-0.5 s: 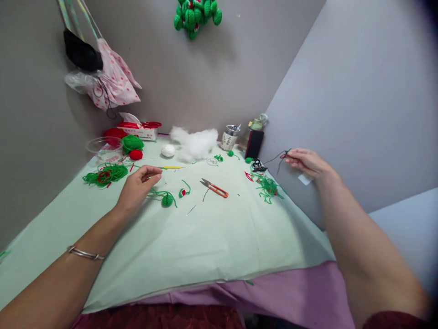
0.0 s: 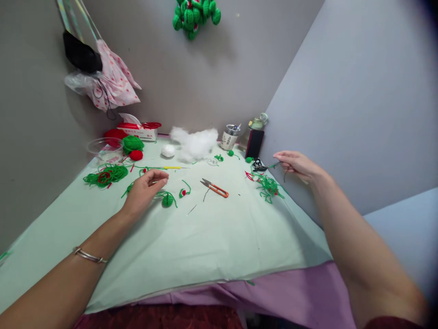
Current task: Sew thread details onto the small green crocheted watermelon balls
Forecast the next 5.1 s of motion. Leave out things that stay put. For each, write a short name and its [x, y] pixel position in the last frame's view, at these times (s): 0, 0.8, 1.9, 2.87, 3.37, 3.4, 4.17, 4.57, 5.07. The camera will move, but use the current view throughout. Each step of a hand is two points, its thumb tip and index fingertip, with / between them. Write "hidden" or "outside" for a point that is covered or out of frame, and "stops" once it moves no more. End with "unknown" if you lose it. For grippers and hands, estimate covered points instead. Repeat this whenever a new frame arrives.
short black thread: [279, 165] [288, 163] [220, 182] [213, 194] [209, 200] [207, 201] [196, 186] [198, 192] [196, 194]
black thread strand: [284, 171] [293, 167] [264, 170] [239, 201] [254, 196] stops
left hand: [169, 179]/[168, 177] [171, 180]/[170, 179] [218, 177]/[218, 182] [214, 188]/[217, 177] [207, 188]/[211, 189] [206, 187]/[210, 188] [190, 183]/[194, 182] [197, 190]/[197, 192] [197, 193]/[194, 194]
right hand: [276, 159]/[277, 159] [286, 153]/[285, 156] [259, 154]/[254, 155] [231, 189]/[230, 198] unknown

